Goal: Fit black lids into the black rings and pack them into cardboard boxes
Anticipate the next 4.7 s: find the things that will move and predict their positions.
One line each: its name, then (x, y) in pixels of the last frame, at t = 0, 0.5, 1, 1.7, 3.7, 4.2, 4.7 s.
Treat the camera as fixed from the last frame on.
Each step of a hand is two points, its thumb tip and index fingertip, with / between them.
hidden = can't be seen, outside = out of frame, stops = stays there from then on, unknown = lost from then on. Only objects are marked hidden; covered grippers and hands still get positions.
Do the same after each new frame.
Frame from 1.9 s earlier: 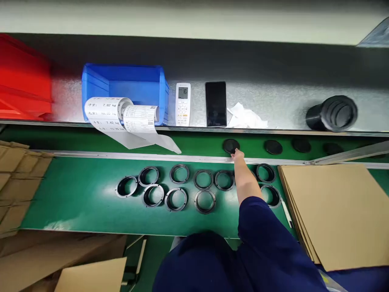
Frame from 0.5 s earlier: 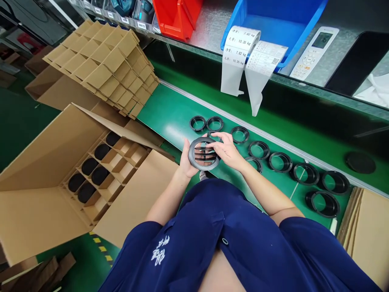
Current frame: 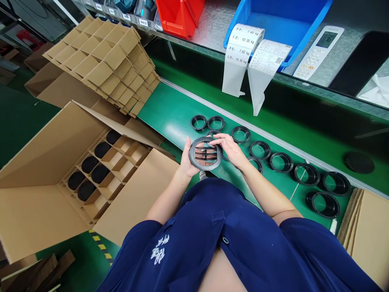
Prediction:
black round vent lid: (205, 153) (200, 159) (200, 125) (200, 129) hidden hidden (114, 157)
black round vent lid: (359, 162) (359, 162) (359, 162) (359, 162) (359, 162) (299, 147) (244, 133)
left hand: (188, 135)/(211, 137) (189, 142)/(202, 146) (167, 150)/(176, 151) (186, 143)/(186, 145) unknown
right hand: (223, 139)/(209, 143) (197, 172)/(190, 147) (190, 131)/(195, 114) (192, 122)/(196, 123) (279, 131)/(276, 134) unknown

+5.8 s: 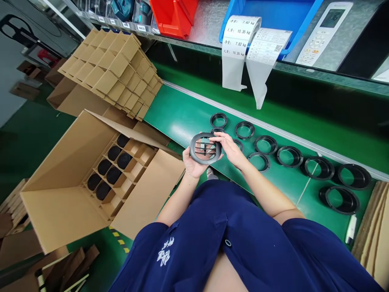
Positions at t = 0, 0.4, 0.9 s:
black round vent lid: (205, 148) (209, 152) (230, 144)
left hand: (190, 144)/(204, 136) (201, 147)/(209, 145) (206, 154)/(211, 153)
right hand: (223, 139)/(210, 140) (206, 168)/(206, 149) (225, 154)/(231, 137)

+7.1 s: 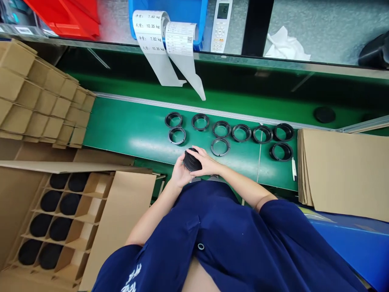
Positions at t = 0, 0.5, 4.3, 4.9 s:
black round vent lid: (192, 160) (217, 150) hidden (65, 266)
left hand: (184, 154)/(193, 151) (184, 167)/(189, 164) unknown
right hand: (190, 175)/(186, 151) (213, 158)/(218, 141) unknown

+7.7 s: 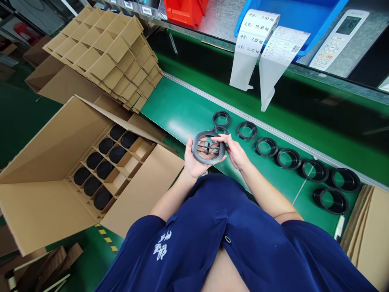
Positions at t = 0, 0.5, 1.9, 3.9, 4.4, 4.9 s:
black round vent lid: (208, 148) (206, 156) (195, 154) hidden hidden (115, 179)
black round vent lid: outside outside outside outside outside (388, 108)
black plastic ring: (219, 131) (219, 131) (202, 155) hidden hidden hidden
left hand: (191, 136)/(213, 135) (200, 145)/(212, 144) (202, 166)/(201, 146) unknown
right hand: (230, 134)/(212, 138) (205, 171)/(203, 145) (196, 152)/(204, 152) outside outside (311, 128)/(303, 130)

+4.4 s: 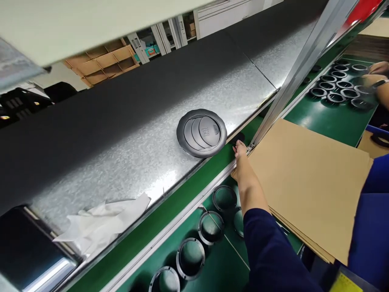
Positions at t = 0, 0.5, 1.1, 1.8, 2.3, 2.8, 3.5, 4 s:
black round vent lid: (238, 140) outside hidden hidden hidden outside outside outside
right hand: (236, 141)/(237, 141) outside unknown

